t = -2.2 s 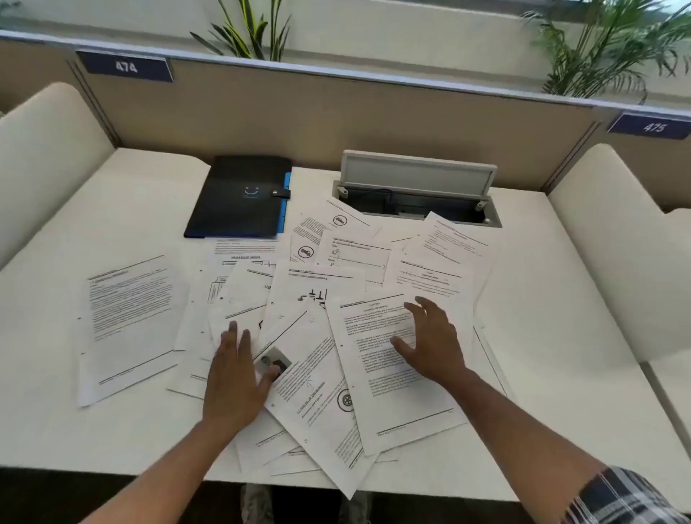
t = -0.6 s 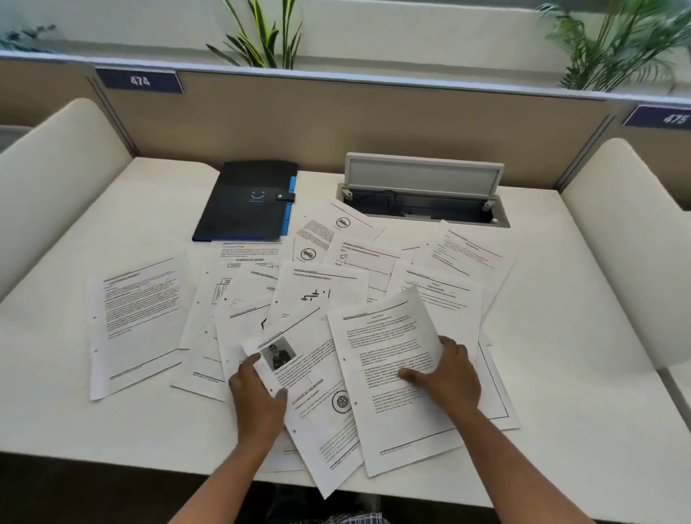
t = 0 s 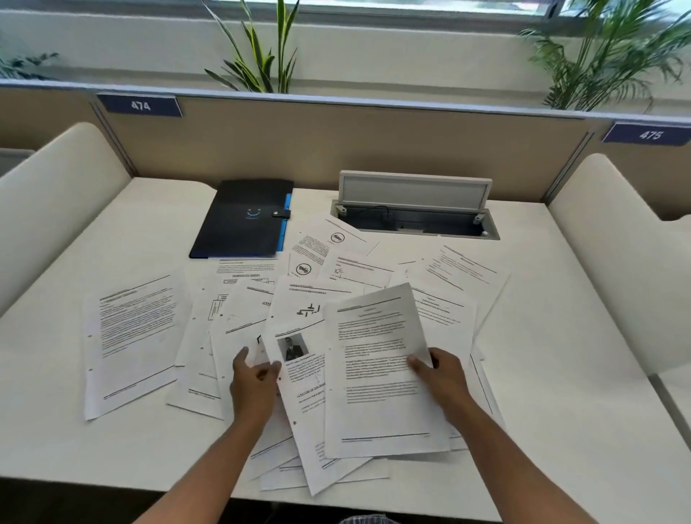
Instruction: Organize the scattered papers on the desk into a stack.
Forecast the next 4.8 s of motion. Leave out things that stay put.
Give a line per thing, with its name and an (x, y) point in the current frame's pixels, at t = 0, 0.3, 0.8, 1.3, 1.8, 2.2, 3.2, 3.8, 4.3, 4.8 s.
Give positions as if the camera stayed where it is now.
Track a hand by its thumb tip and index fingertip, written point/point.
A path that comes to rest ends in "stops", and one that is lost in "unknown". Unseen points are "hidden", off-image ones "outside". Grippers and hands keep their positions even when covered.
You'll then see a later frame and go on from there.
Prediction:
stack of printed papers: (380, 373) (353, 381) (329, 386) (317, 379) (306, 370) (303, 367) (298, 371) (304, 368) (311, 371) (318, 351)
sheet with portrait photo: (306, 400) (293, 389) hidden hidden hidden hidden hidden hidden hidden hidden
sheet with dark photo and text: (443, 322) (443, 322) (443, 322) (419, 334) (399, 321) (386, 310) (369, 306) (385, 324) (386, 332) (432, 294)
left hand: (278, 363)/(249, 348) (296, 364)/(296, 358) (284, 369)/(276, 355) (277, 359)/(274, 357) (270, 345)/(265, 345) (264, 342)/(261, 342) (258, 347)/(257, 340) (258, 356)/(259, 346) (272, 349)/(276, 344) (257, 345)/(257, 338)
right hand: (409, 356)/(411, 360) (383, 355)/(386, 358) (423, 350)/(427, 351) (427, 358)/(465, 345) (415, 339)/(426, 336) (394, 325)/(404, 321) (381, 332)/(389, 320) (386, 343)/(390, 336) (363, 370)/(376, 353) (404, 351)/(410, 343)

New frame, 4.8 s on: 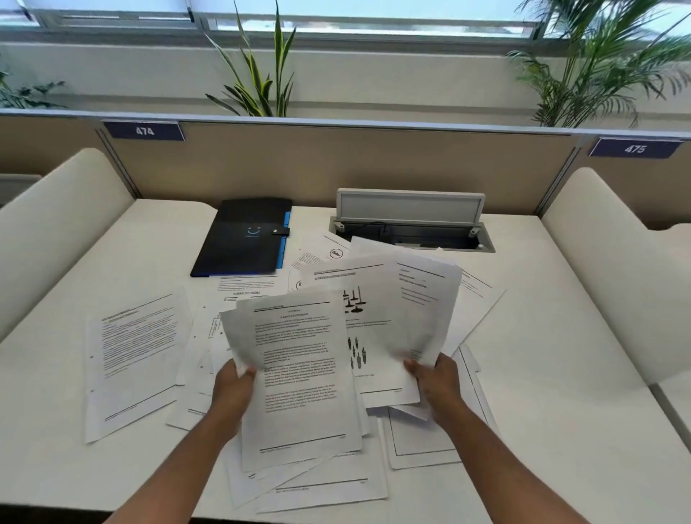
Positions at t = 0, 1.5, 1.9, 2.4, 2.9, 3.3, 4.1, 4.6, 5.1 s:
stack of printed papers: (318, 367) (361, 314) (362, 335) (356, 333) (356, 339) (352, 325) (371, 312) (376, 292) (363, 313)
left hand: (258, 362)/(258, 355) (335, 313)/(323, 294) (352, 321)/(338, 299) (329, 310)/(321, 294) (344, 316)/(336, 298) (323, 306)/(313, 287) (317, 314)/(310, 303) (315, 319)/(307, 305) (291, 310)/(283, 297)
right hand: (405, 365)/(410, 357) (379, 326)/(383, 304) (369, 327)/(373, 300) (382, 313)/(386, 295) (368, 313)/(375, 295) (374, 311)/(381, 295) (383, 308)/(391, 292) (400, 304)/(410, 286) (412, 309)/(412, 301)

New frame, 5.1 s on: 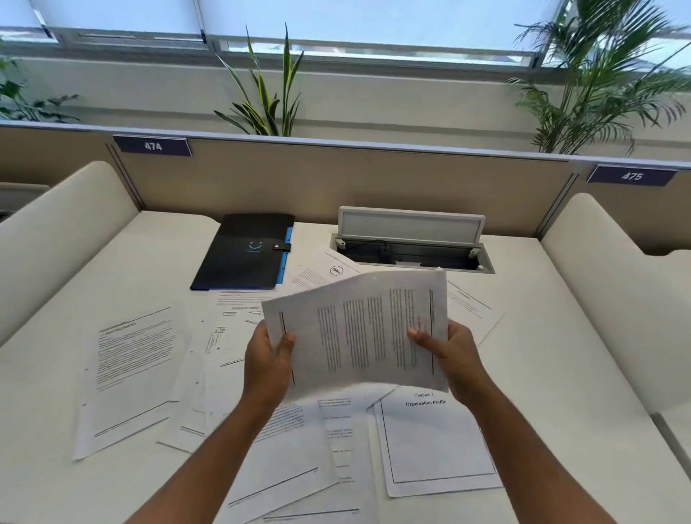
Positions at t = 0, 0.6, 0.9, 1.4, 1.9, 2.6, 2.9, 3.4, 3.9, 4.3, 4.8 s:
stack of printed papers: (362, 333) (357, 334) (354, 338) (342, 336) (366, 323) (362, 313) (358, 335) (360, 329) (330, 376) (318, 402) (318, 403)
sheet with short bullet list: (471, 309) (471, 309) (471, 309) (471, 309) (471, 309) (471, 309) (471, 309) (471, 309) (471, 309) (471, 309) (441, 318)
left hand: (290, 328)/(283, 315) (298, 356)/(297, 342) (299, 354)/(292, 343) (283, 340)/(274, 331) (308, 356)/(304, 344) (316, 326)/(313, 311) (320, 331)/(321, 318) (315, 342)/(318, 332) (285, 370)/(290, 364) (272, 395)/(273, 388) (273, 396)/(272, 388)
right hand: (411, 330)/(411, 322) (399, 351)/(399, 350) (388, 361)/(396, 357) (410, 331)/(423, 319) (407, 339)/(417, 325) (399, 307)/(417, 285) (401, 302)/(408, 267) (394, 336)/(394, 330) (409, 356)/(417, 350) (437, 369)/(478, 376) (434, 371)/(444, 374)

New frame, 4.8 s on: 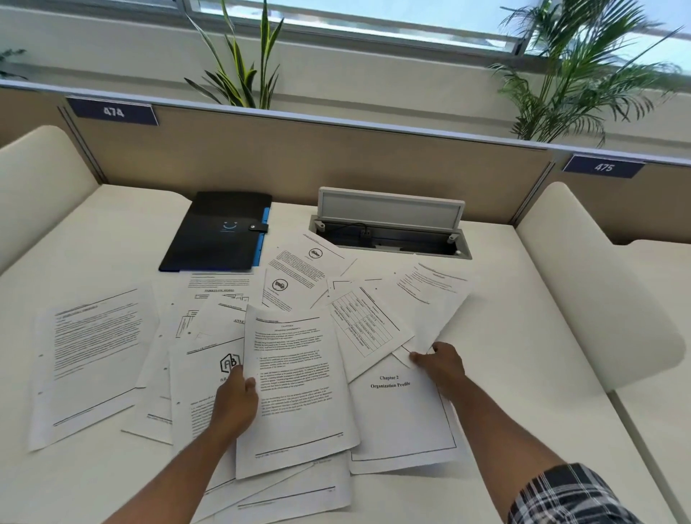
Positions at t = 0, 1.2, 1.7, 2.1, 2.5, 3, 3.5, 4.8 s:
stack of printed papers: (295, 387) (293, 381) (312, 392) (296, 395) (283, 382) (293, 397) (290, 377) (277, 378)
Chapter 2 title sheet: (402, 405) (382, 372) (323, 404) (300, 400) (285, 381) (302, 405) (293, 373) (276, 375)
sheet with short bullet list: (428, 303) (456, 295) (366, 324) (350, 314) (340, 322) (339, 330) (361, 338) (372, 372)
left hand: (248, 380)/(248, 373) (254, 367)/(257, 357) (282, 391)/(267, 356) (254, 377)/(254, 357) (235, 372)/(234, 356) (259, 367)/(259, 356) (248, 370)/(246, 362) (234, 379)/(235, 373)
right hand: (410, 354)/(420, 357) (406, 358)/(408, 341) (368, 369)/(372, 366) (391, 358)/(388, 350) (399, 370)/(399, 366) (368, 360)/(372, 361) (386, 352)/(389, 356) (410, 376)/(407, 369)

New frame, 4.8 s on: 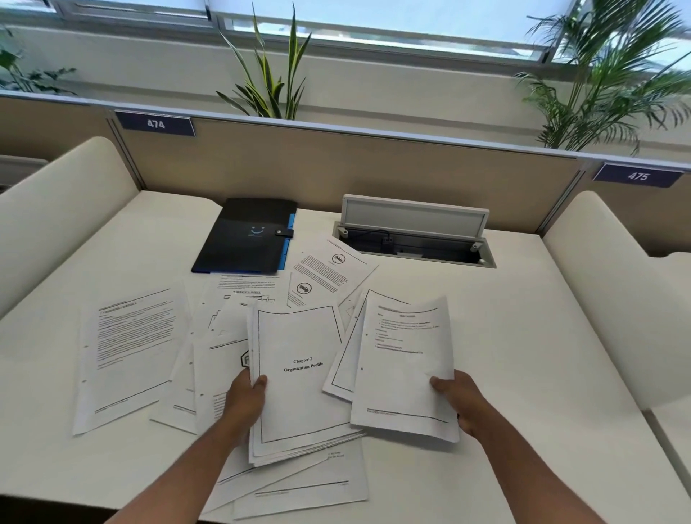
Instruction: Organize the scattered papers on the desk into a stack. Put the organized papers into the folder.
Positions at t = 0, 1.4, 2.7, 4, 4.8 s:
stack of printed papers: (300, 378) (300, 377) (304, 367) (332, 328) (350, 326)
sheet with short bullet list: (405, 365) (376, 373) (366, 361) hidden hidden
left hand: (260, 377)/(261, 371) (296, 384)/(264, 366) (270, 376)/(246, 363) (318, 319)/(302, 293) (338, 309)/(322, 292)
right hand: (432, 383)/(429, 376) (406, 384)/(404, 381) (361, 366)/(368, 362) (352, 321)/(359, 301) (366, 313)/(373, 300)

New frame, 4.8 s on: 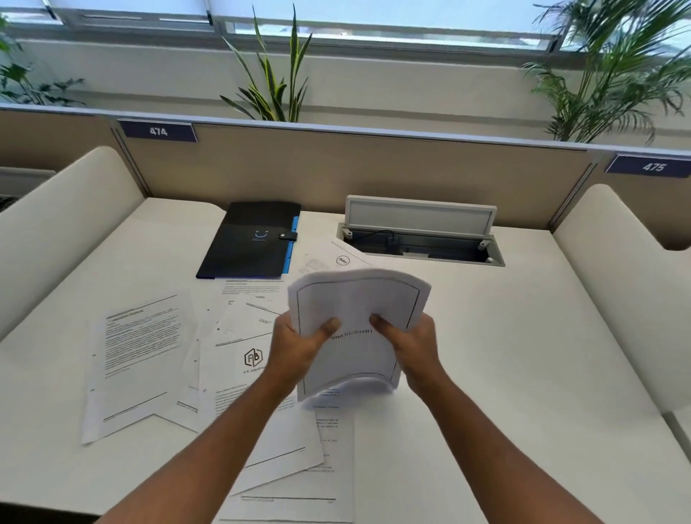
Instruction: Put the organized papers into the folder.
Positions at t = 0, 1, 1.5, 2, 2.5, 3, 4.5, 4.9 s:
stack of printed papers: (353, 333) (353, 334) (389, 307) (353, 319) (355, 323) (350, 332) (359, 350) (350, 335)
left hand: (339, 316)/(323, 299) (344, 330)/(329, 310) (305, 331)/(281, 319) (291, 330)/(283, 321) (297, 337)/(278, 323) (300, 350)/(288, 338) (299, 364)/(293, 360) (304, 366)/(293, 351)
right hand: (370, 319)/(376, 305) (365, 322)/(372, 310) (399, 310)/(410, 298) (443, 305)/(437, 291) (396, 336)/(400, 325) (387, 356)/(397, 345) (412, 366)/(413, 368) (390, 372)/(402, 375)

